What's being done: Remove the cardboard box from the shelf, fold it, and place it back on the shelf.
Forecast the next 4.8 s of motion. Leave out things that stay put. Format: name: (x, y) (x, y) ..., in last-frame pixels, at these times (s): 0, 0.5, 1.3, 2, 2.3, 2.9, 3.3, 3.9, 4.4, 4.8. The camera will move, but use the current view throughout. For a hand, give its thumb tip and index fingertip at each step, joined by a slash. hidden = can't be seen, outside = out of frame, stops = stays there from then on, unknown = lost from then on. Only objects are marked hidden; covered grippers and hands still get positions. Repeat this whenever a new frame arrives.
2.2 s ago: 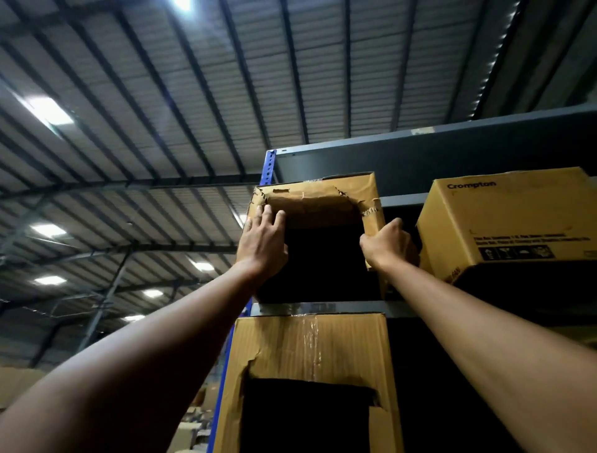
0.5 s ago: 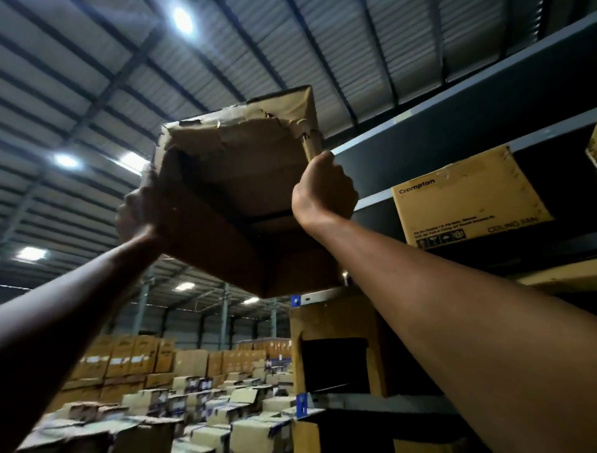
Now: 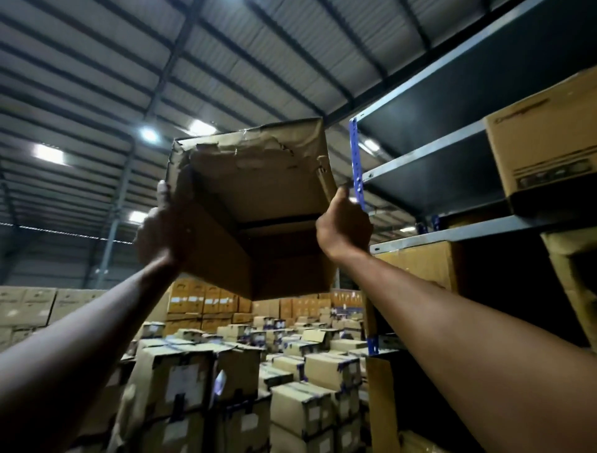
plain torn cardboard box with cut-out front: (257, 207) (265, 380) outside outside outside outside outside outside (261, 354) (282, 255)
right hand: (339, 200)/(338, 196) (331, 384)/(331, 366) outside outside outside outside outside outside (335, 326)/(337, 324) (358, 224)/(363, 225)

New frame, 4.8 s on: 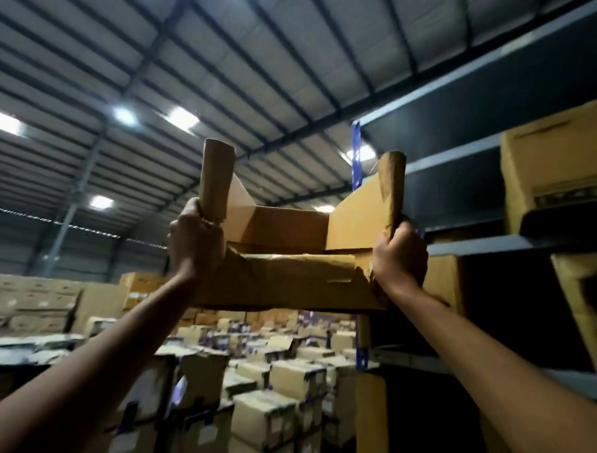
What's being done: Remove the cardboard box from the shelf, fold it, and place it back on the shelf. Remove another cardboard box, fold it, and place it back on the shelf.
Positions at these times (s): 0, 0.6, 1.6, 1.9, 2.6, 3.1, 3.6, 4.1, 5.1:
plain torn cardboard box with cut-out front: (297, 254) (371, 198) (384, 193) (379, 193) (381, 200) (399, 220) (401, 233) (405, 234) (407, 229)
left hand: (207, 224)/(210, 210) (285, 186)/(287, 171) (293, 180)/(293, 172) (299, 166)/(293, 160) (371, 205)/(353, 176) (388, 225)/(375, 198) (398, 246)/(385, 232) (395, 240)/(387, 232) (436, 196)/(422, 171)
right hand: (386, 226)/(388, 229) (472, 135)/(480, 138) (491, 114)/(502, 100) (369, 226)/(366, 164) (397, 201)/(389, 157) (407, 223)/(412, 196) (405, 236)/(421, 226) (410, 237)/(426, 218) (455, 203)/(456, 173)

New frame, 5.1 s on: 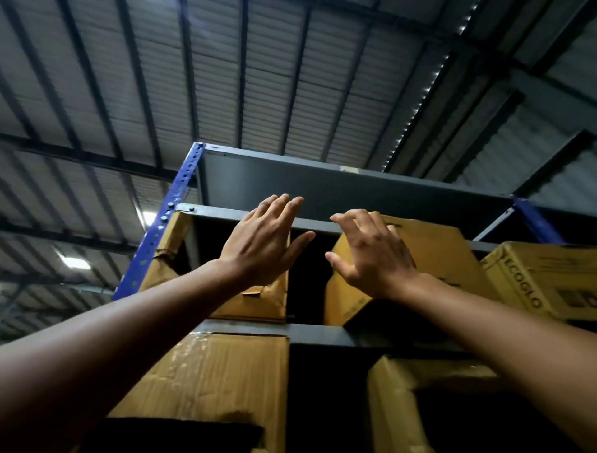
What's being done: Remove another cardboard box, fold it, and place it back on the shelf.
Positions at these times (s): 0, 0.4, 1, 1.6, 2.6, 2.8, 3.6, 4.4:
Crompton ceiling fan cardboard box: (420, 266) (420, 266) (427, 264) (435, 259) (520, 124) (501, 46) hidden hidden
left hand: (312, 232)/(296, 197) (434, 269)/(405, 211) (420, 307)/(421, 250) (429, 284)/(421, 249) outside unknown
right hand: (327, 253)/(334, 216) (463, 279)/(465, 221) (456, 316)/(457, 257) (480, 277)/(469, 249) outside/(588, 99) (530, 74)/outside unknown

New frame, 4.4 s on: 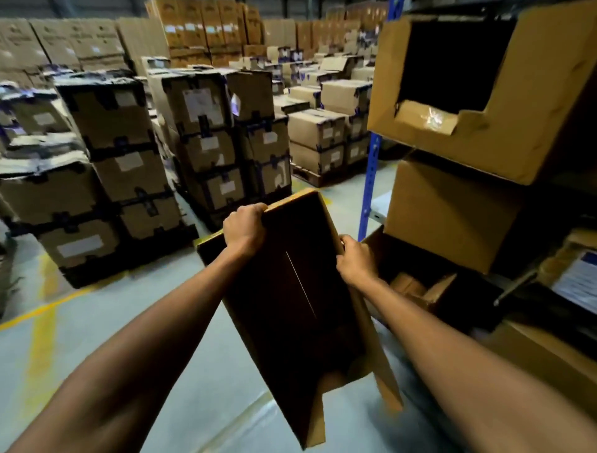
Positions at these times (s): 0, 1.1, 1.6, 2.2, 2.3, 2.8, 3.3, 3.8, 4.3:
Crompton ceiling fan cardboard box: (298, 304) (341, 360) (320, 381) (293, 375) (295, 381) (362, 416) (356, 424) (352, 421) (352, 432)
left hand: (260, 220)/(270, 210) (334, 299)/(338, 294) (322, 318)/(325, 324) (281, 285)/(268, 308) (265, 286)/(253, 305) (297, 321)/(283, 340) (284, 313)/(266, 339) (321, 331)/(308, 359) (327, 337)/(313, 364)
right hand: (343, 256)/(337, 239) (338, 329)/(344, 310) (361, 316)/(355, 305) (321, 302)/(324, 329) (317, 300)/(327, 331) (304, 318)/(312, 328) (367, 333)/(374, 355) (375, 336)/(396, 356) (366, 341)/(386, 357)

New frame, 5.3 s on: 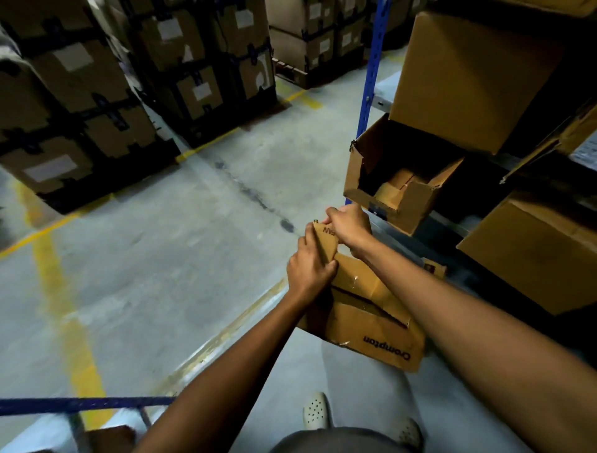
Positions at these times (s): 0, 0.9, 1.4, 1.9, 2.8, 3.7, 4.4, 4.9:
Crompton ceiling fan cardboard box: (359, 304) (315, 247) (286, 142) outside hidden hidden hidden hidden
left hand: (338, 258)/(310, 222) (274, 209)/(247, 196) (225, 79)/(169, 41) outside unknown
right hand: (328, 211)/(323, 225) (349, 220)/(365, 214) (336, 100)/(362, 85) outside unknown

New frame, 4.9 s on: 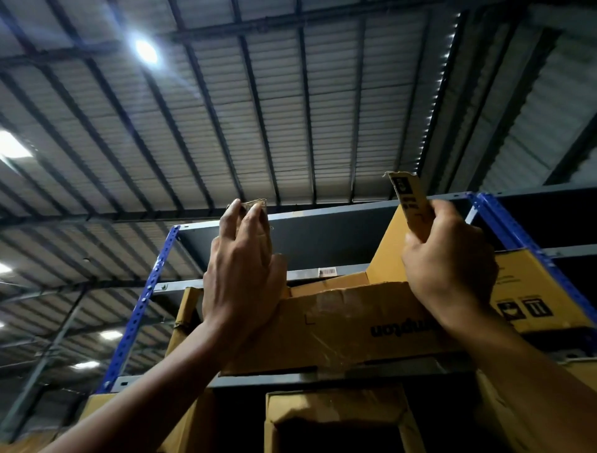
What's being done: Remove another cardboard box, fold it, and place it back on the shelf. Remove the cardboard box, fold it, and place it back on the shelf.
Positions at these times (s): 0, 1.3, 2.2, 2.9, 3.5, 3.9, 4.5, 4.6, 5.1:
Crompton ceiling fan cardboard box: (338, 304) (258, 330) (310, 335) (300, 350) (305, 356) (306, 358) (321, 356) stops
left hand: (275, 256)/(258, 201) (228, 278)/(216, 226) (277, 291)/(264, 269) (291, 323)/(289, 325) (301, 337)/(295, 334) (303, 347)/(293, 337) (320, 339)/(312, 315) (332, 339)/(324, 314) (421, 330)/(405, 297)
right hand: (406, 224)/(424, 199) (349, 263)/(363, 245) (337, 285)/(348, 258) (320, 320)/(328, 319) (318, 354)/(337, 324) (318, 359)/(337, 325) (334, 348)/(336, 312) (342, 345)/(341, 310) (454, 352)/(441, 314)

